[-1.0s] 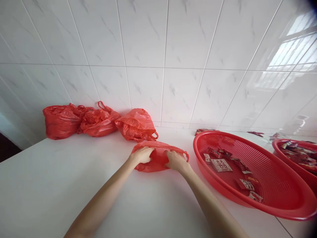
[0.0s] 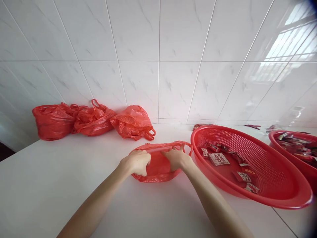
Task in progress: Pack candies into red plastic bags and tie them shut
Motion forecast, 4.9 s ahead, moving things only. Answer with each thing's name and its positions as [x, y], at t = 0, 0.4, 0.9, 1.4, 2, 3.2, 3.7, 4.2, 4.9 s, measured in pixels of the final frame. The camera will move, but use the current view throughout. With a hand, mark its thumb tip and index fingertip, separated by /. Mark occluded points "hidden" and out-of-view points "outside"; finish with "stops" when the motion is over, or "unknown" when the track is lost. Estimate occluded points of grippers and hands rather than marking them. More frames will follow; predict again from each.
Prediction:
red plastic bag: [158, 163] [159, 164] [159, 164] [159, 165] [155, 165] [157, 175] [170, 175] stops
small red wrapped candy: hidden [148, 145] [148, 145] [148, 145] [148, 145] [148, 145] [151, 142] [202, 144] hidden
left hand: [139, 174]/[142, 169] [138, 174]/[149, 168] [140, 171]/[148, 168] [151, 162]/[161, 159] [132, 146]/[140, 140] [146, 162]/[146, 157] [152, 146]/[153, 146] [202, 139]/[206, 131] [154, 168]/[156, 159]
right hand: [172, 173]/[161, 152] [174, 173]/[162, 156] [174, 175]/[164, 160] [177, 178]/[162, 157] [174, 175]/[163, 161] [163, 182]/[164, 174] [204, 170]/[194, 140] [249, 149]/[250, 128] [231, 144]/[231, 126]

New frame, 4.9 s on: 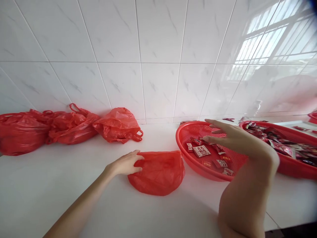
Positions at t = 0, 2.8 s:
handful of red and white candy packets: [222, 163] [202, 153]
left hand: [142, 168]/[145, 160] [141, 151]/[142, 152]
right hand: [206, 136]/[207, 121] [201, 162]/[200, 157]

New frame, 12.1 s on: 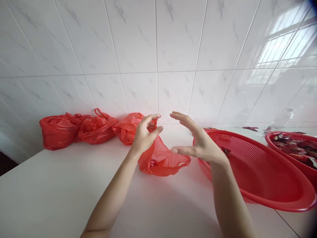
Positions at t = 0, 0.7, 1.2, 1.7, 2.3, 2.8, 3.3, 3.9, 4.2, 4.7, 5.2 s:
red plastic bag: [160, 157] [166, 154] [155, 141] [161, 147] [163, 148] [159, 146] [163, 145] [166, 151] [169, 152] [168, 154] [170, 152]
left hand: [164, 127]/[162, 116] [165, 129]/[163, 127] [149, 123]/[142, 109] [138, 127]/[134, 105] [154, 133]/[158, 128] [139, 118]/[144, 126] [151, 137]/[156, 130] [166, 131]/[165, 134] [165, 133]/[159, 139] [167, 139]/[165, 137] [165, 136]/[169, 133]
right hand: [171, 150]/[171, 116] [170, 133]/[169, 116] [172, 123]/[165, 125] [182, 119]/[181, 124] [183, 119]/[180, 122] [187, 119]/[186, 125] [191, 118]/[189, 129] [165, 129]/[172, 139] [164, 139]/[171, 144] [166, 127]/[167, 133] [169, 129]/[173, 142]

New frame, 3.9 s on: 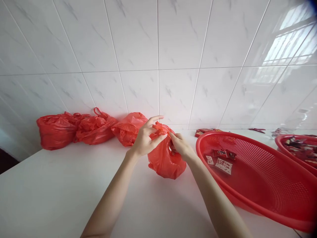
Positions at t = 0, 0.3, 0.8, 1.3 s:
left hand: [167, 134]/[166, 137] [165, 136]/[160, 142] [168, 143]/[166, 140] [165, 139]/[170, 136]
right hand: [166, 131]/[174, 142] [164, 142]/[173, 147] [167, 130]/[168, 135] [170, 132]/[174, 146]

